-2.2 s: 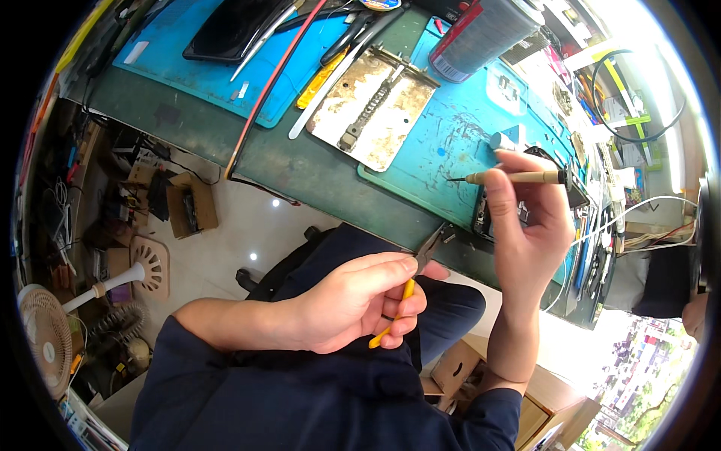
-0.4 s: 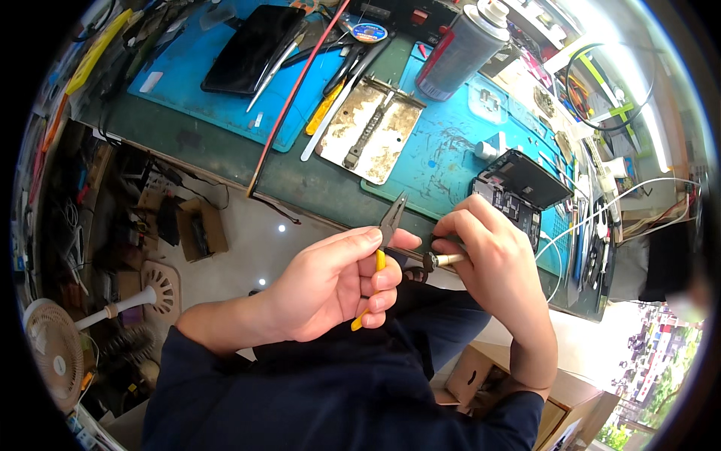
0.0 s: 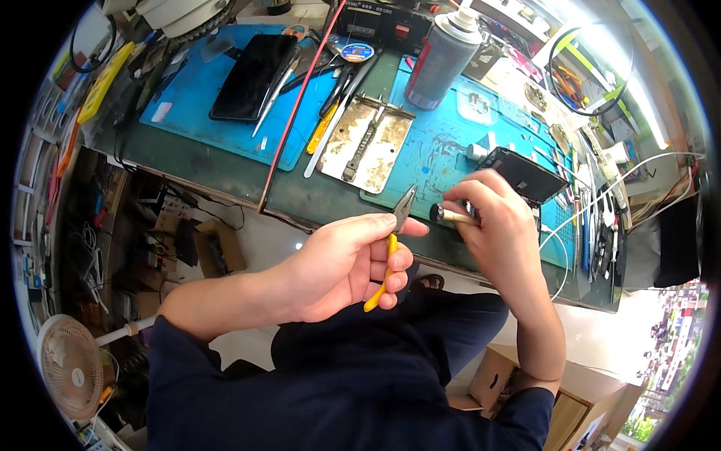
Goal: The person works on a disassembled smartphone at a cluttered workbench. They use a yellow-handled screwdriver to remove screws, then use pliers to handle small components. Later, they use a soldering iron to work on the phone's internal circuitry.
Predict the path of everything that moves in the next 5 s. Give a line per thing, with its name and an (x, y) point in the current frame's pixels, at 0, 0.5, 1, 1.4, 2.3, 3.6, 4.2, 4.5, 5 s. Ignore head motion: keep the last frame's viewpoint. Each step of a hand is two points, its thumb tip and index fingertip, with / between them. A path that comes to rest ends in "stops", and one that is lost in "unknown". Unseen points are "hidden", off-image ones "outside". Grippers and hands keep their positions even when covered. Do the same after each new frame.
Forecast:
yellow-handled pliers: (393, 239) (392, 237) (387, 221) (356, 226) (183, 110) stops
gold precision screwdriver: (454, 216) (507, 238) (544, 271) (515, 279) hidden hidden hidden hidden hidden
blue precision screwdriver: hidden hidden hidden hidden hidden hidden (586, 99) (651, 231) (504, 202)
left hand: (391, 214)/(424, 233) (399, 214)/(412, 234) (394, 223)/(407, 227) (367, 234)/(381, 233) (159, 106)/(151, 96) (398, 253)/(407, 247) (405, 215)/(424, 199) (399, 209)/(418, 188) (383, 201)/(396, 179)
right hand: (452, 207)/(458, 199) (490, 211)/(496, 199) (530, 232)/(535, 226) (506, 248)/(512, 238) (600, 236)/(598, 232) (464, 28)/(474, 27) (590, 108)/(580, 105) (629, 236)/(651, 199) (476, 203)/(538, 171)

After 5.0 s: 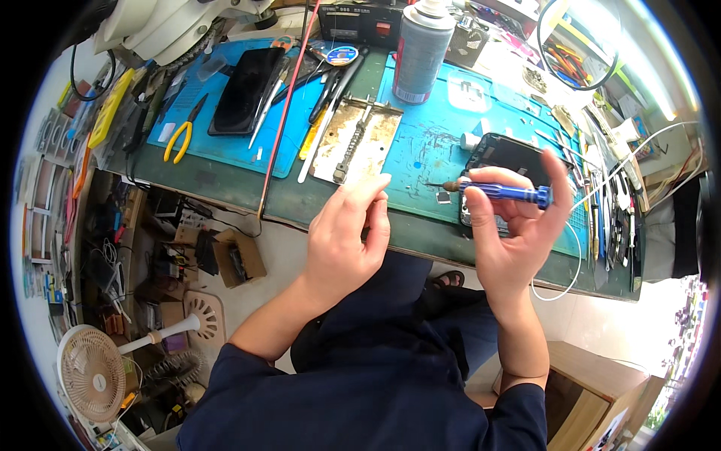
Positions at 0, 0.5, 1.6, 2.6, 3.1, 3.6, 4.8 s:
blue precision screwdriver: (498, 191) (484, 198) (603, 206) (575, 199) (575, 202) (576, 202) (585, 201)
left hand: (377, 200)/(385, 177) (396, 206)/(395, 177) (548, 209)/(552, 199) (534, 220)/(537, 198) (529, 213)/(535, 203) (530, 212)/(536, 203) (529, 218)/(538, 209)
right hand: (469, 194)/(532, 154) (456, 203)/(517, 152) (610, 207)/(648, 159) (583, 193)/(622, 146) (587, 199)/(627, 151) (587, 203)/(624, 157) (565, 208)/(603, 155)

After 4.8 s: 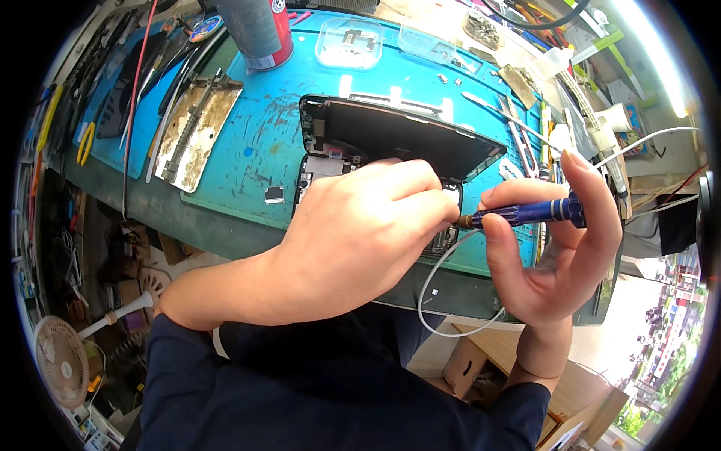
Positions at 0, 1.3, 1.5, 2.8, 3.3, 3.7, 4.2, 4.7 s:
blue precision screwdriver: (520, 213) (510, 211) (510, 218) (509, 222) stops
right hand: (486, 218)/(568, 134) (466, 238)/(539, 130) (481, 236)/(544, 141) (472, 247)/(529, 144) (470, 244)/(521, 145) (465, 238)/(522, 138) (474, 231)/(540, 131) (473, 235)/(536, 130)

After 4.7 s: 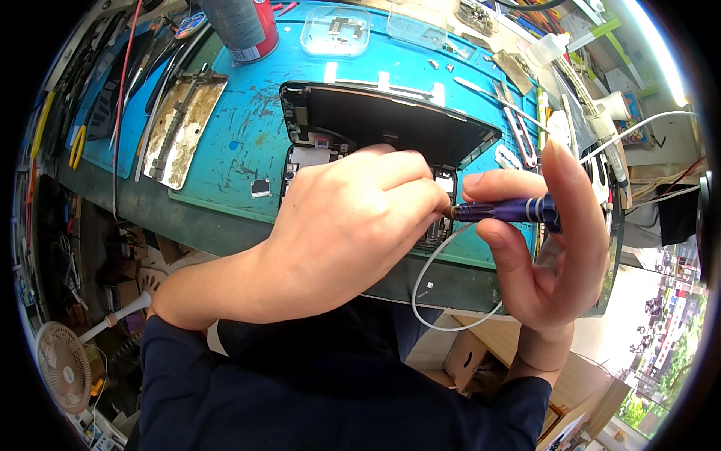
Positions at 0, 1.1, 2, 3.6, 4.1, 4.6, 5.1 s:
left hand: (420, 215)/(434, 199) (416, 218)/(433, 199) (414, 220)/(429, 203) (413, 220)/(429, 205) (411, 223)/(417, 208) stops
right hand: (468, 225)/(534, 110) (478, 231)/(521, 121) (471, 226)/(516, 123) (471, 232)/(518, 130) (465, 234)/(513, 142) (464, 233)/(523, 135) (462, 238)/(527, 127)

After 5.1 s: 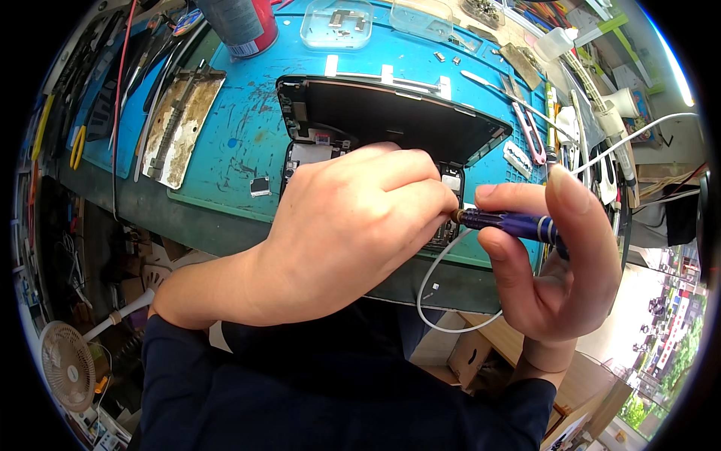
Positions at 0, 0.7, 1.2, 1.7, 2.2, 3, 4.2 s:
blue precision screwdriver: (510, 223) (511, 216) (508, 224) (502, 226) (528, 393) (122, 114) (110, 116)
left hand: (423, 221)/(428, 205) (423, 221)/(434, 203) (423, 228)/(424, 206) (427, 224)/(436, 202) (448, 322)/(499, 282) (127, 150)/(115, 135) (300, 222)/(314, 185)
right hand: (470, 240)/(541, 123) (467, 236)/(541, 121) (466, 248)/(530, 161) (461, 248)/(511, 176) (478, 395)/outside (303, 198)/(303, 189) (358, 237)/(343, 223)

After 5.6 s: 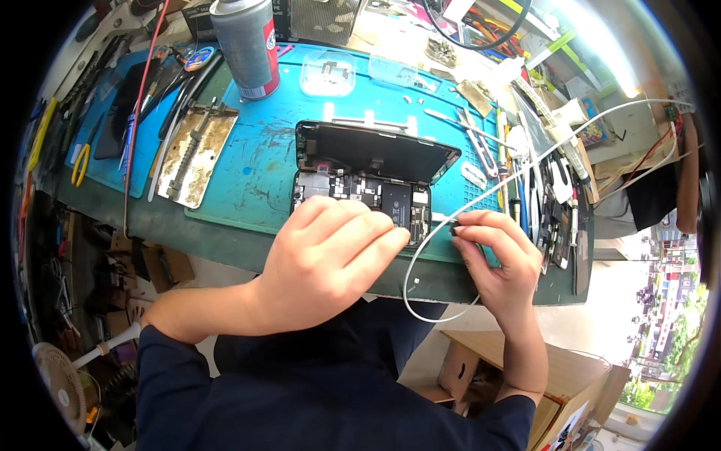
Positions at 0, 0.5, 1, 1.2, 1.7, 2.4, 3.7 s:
left hand: (376, 250)/(398, 232) (391, 271)/(397, 230) (386, 270)/(405, 232) (384, 268)/(404, 231) (382, 270)/(406, 230) (372, 263)/(403, 228) (340, 334)/(345, 312)
right hand: (457, 240)/(462, 233) (435, 239)/(431, 224) (433, 238)/(428, 222) (436, 241)/(431, 220) (440, 252)/(434, 228) (433, 249)/(435, 230) (589, 248)/(619, 211)

